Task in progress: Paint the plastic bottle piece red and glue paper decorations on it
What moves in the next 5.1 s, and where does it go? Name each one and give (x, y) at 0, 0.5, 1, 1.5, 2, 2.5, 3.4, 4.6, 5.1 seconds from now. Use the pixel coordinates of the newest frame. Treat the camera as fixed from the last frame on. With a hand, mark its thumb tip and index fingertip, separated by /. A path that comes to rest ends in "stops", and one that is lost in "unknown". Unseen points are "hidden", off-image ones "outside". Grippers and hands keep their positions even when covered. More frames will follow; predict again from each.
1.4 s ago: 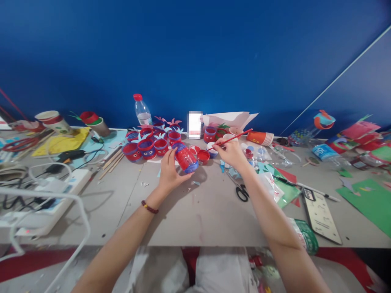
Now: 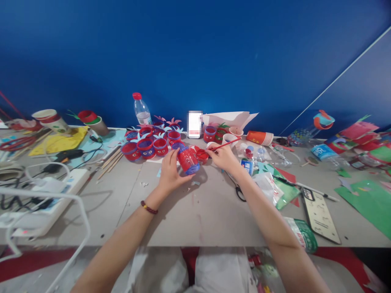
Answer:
long red paintbrush: (222, 146) (230, 141) (224, 144) (229, 140) (229, 140) (227, 140) (233, 141) (238, 143) (237, 143)
right hand: (207, 150)/(205, 154) (213, 146)/(211, 151) (210, 147)/(208, 150) (215, 147)/(214, 152) (213, 146)/(212, 150) (216, 147)/(215, 152) (211, 146)/(211, 148) (212, 149)/(211, 152) (212, 148)/(210, 151)

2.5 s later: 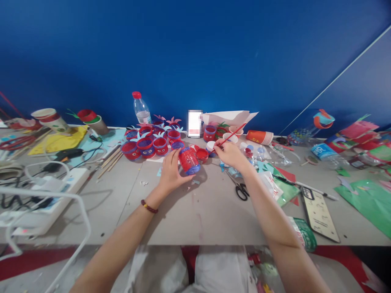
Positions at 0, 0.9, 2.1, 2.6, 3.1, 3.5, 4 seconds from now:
long red paintbrush: (227, 139) (233, 140) (237, 142) (237, 142) (235, 140) (240, 138) (235, 140)

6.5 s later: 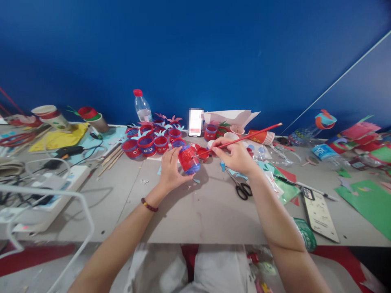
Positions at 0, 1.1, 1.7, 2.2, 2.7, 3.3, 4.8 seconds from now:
long red paintbrush: (237, 141) (233, 154) (239, 147) (233, 158) (241, 145) (242, 151) (243, 144)
left hand: (193, 172)/(182, 148) (193, 171)/(180, 146) (193, 171)/(180, 146) (193, 170)/(179, 146) (193, 170)/(177, 146) (192, 169)/(176, 145) (191, 167)/(174, 145)
right hand: (212, 148)/(211, 152) (204, 159)/(202, 162) (212, 151)/(210, 153) (206, 162)/(204, 165) (211, 153)/(210, 158) (211, 154)/(209, 158) (213, 151)/(212, 156)

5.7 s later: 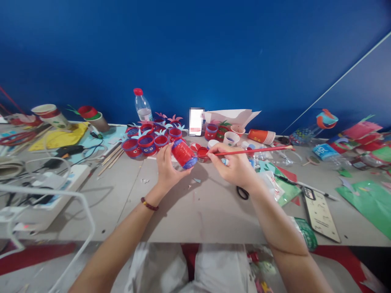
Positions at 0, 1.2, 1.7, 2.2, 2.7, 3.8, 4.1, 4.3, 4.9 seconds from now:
red and blue plastic bottle piece: (184, 154) (185, 154) (191, 159) (191, 160) (190, 159) (189, 159) (187, 156) (185, 154) (183, 154)
long red paintbrush: (243, 151) (241, 145) (255, 141) (251, 143) (240, 150) (241, 144) (251, 139) (245, 142) (245, 141)
left hand: (191, 166)/(174, 143) (192, 167)/(175, 144) (195, 172)/(183, 147) (195, 173)/(183, 148) (195, 171)/(182, 147) (194, 172)/(183, 147) (193, 169)/(179, 145) (192, 167)/(175, 145) (191, 166)/(171, 144)
right hand: (211, 156)/(209, 160) (208, 152)/(207, 156) (219, 146)/(217, 150) (215, 149)/(214, 153) (207, 156)/(204, 158) (211, 149)/(210, 153) (218, 143)/(217, 148) (212, 149)/(212, 152) (214, 147)/(213, 151)

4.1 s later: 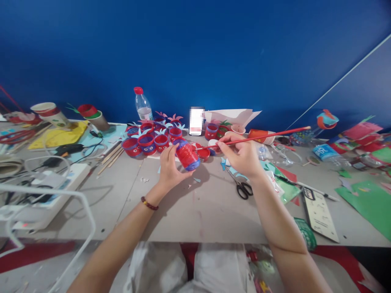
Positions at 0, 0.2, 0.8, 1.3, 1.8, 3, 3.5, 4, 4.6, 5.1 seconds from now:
long red paintbrush: (252, 139) (246, 142) (246, 141) (246, 151) (254, 146) (256, 139) (250, 134) (239, 136) (247, 131) (247, 130)
left hand: (193, 169)/(179, 145) (192, 167)/(175, 144) (191, 165)/(171, 143) (191, 165)/(171, 143) (190, 165)/(172, 143) (193, 167)/(174, 143) (193, 168)/(176, 143) (195, 171)/(181, 146) (195, 173)/(182, 147) (197, 175)/(184, 148)
right hand: (218, 143)/(217, 147) (212, 148)/(212, 152) (215, 147)/(214, 151) (212, 153)/(210, 158) (215, 150)/(213, 155) (222, 140)/(220, 142) (221, 141)/(220, 141) (213, 143)/(212, 145) (224, 136)/(225, 137) (225, 135)/(225, 136)

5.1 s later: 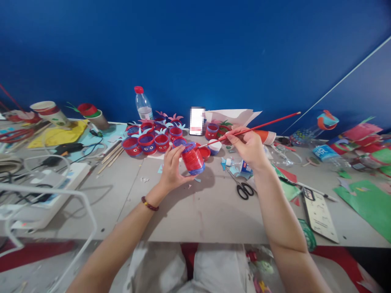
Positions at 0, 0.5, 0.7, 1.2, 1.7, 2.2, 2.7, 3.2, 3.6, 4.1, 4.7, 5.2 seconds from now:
long red paintbrush: (248, 130) (250, 131) (239, 137) (243, 133) (238, 136) (242, 133) (236, 136) (241, 133) (231, 149) (223, 161) (232, 144) (225, 153)
right hand: (226, 135)/(226, 136) (226, 135)/(227, 136) (214, 144)/(213, 145) (218, 140)/(217, 142) (214, 144)/(213, 145) (219, 139)/(219, 141) (213, 144)/(213, 145) (217, 140)/(216, 143) (208, 152)/(204, 153) (198, 165)/(192, 168) (207, 151)/(204, 154) (204, 154)/(200, 157)

